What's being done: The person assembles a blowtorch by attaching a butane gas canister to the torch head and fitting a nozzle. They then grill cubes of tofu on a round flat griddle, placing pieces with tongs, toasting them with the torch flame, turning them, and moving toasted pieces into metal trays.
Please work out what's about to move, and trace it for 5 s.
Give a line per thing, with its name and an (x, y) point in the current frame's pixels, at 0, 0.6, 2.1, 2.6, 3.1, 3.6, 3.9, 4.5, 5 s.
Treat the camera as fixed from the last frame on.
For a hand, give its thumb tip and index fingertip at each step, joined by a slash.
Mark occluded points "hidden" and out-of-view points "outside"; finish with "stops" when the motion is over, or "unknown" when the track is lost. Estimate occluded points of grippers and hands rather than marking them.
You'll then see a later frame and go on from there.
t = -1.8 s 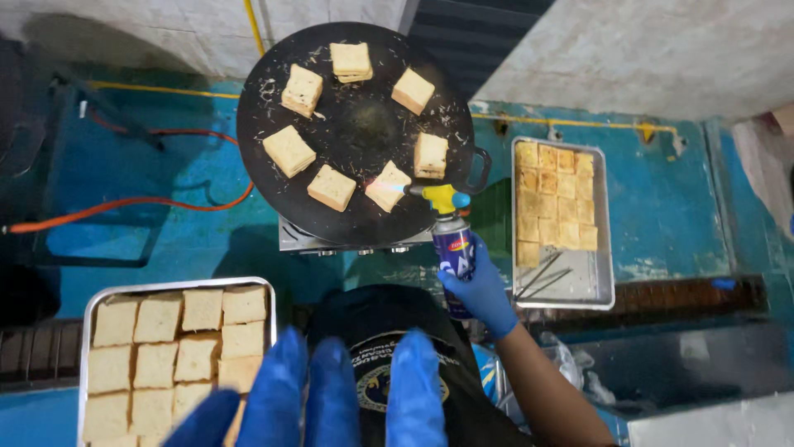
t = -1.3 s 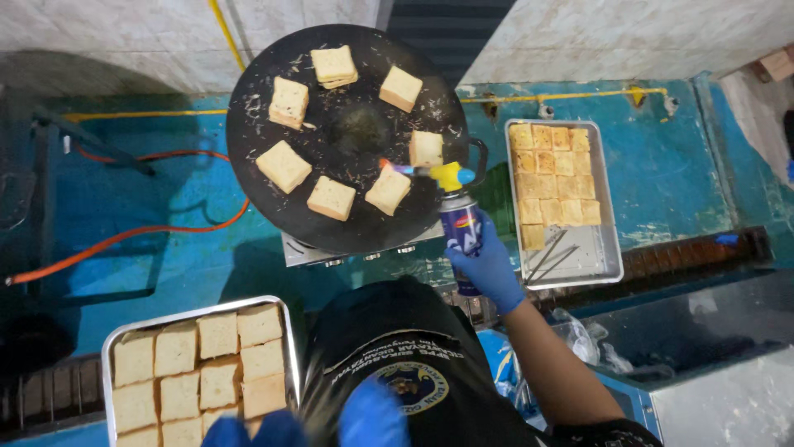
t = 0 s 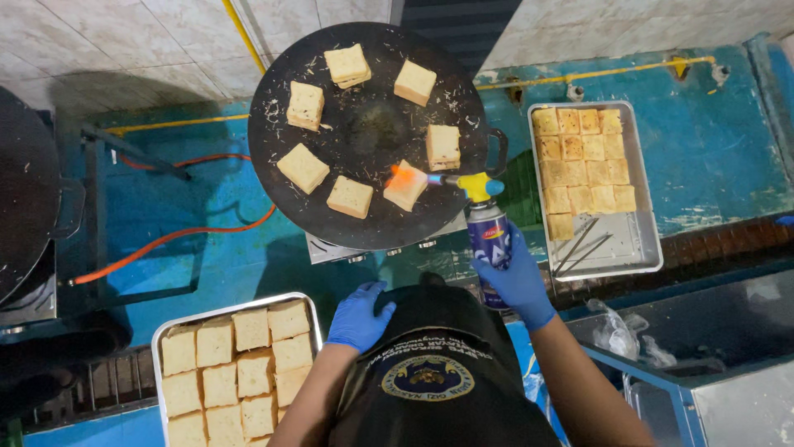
blowtorch with blue gas canister and yellow head: (489, 237) (485, 260) (480, 254) (474, 240) (497, 227) (520, 183) (526, 196) (530, 171) (541, 163)
left hand: (391, 306)/(381, 283) (393, 310)/(385, 288) (393, 313)/(386, 290) (393, 310)/(386, 288) (398, 306)/(390, 286) (403, 285)/(392, 270) (385, 289)/(371, 284) (377, 318)/(370, 324) (381, 309)/(375, 315)
right hand: (475, 262)/(501, 222) (473, 285)/(498, 245) (468, 277)/(493, 240) (464, 267)/(488, 225) (487, 252)/(510, 211) (512, 210)/(529, 165) (525, 222)/(535, 175) (529, 200)/(538, 153) (538, 192)/(548, 145)

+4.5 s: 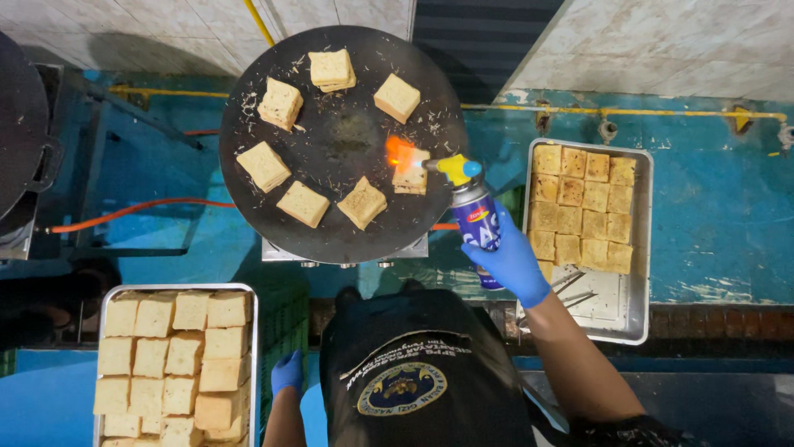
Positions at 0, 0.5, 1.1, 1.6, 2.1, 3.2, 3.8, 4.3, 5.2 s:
blowtorch with blue gas canister and yellow head: (475, 217) (489, 211) (496, 231) (491, 240) (496, 215) (459, 140) (444, 146) (424, 143) (428, 127)
left hand: (303, 330)/(299, 334) (309, 322)/(306, 326) (309, 316)/(306, 318) (311, 313)/(306, 314) (308, 315)/(303, 317) (287, 319)/(286, 320) (257, 266)/(259, 262) (250, 250)/(253, 244) (240, 244)/(246, 237)
right hand: (464, 249)/(489, 199) (477, 242)/(503, 193) (485, 258)/(509, 212) (482, 267)/(503, 221) (485, 240)/(505, 204) (448, 168)/(473, 124) (430, 172)/(461, 132) (407, 169)/(442, 131) (407, 150)/(448, 116)

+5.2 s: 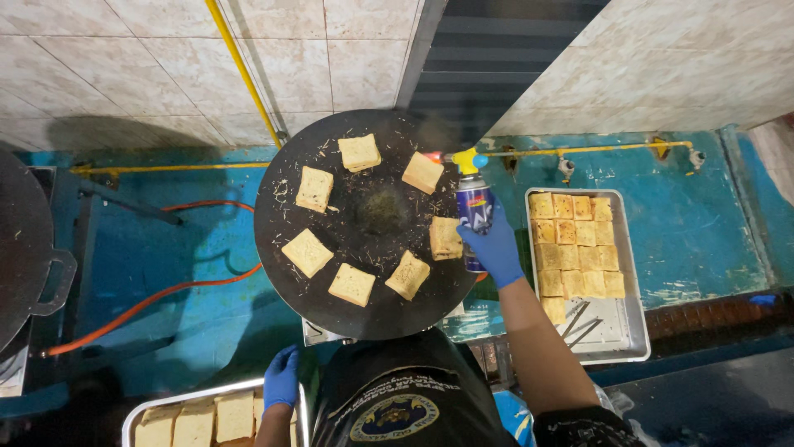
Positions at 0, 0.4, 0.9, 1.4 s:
blowtorch with blue gas canister and yellow head: (474, 207) (493, 220) (486, 212) (482, 248)
right hand: (461, 230)/(489, 196) (479, 240)/(507, 207) (473, 235)/(499, 201) (469, 274)/(500, 230)

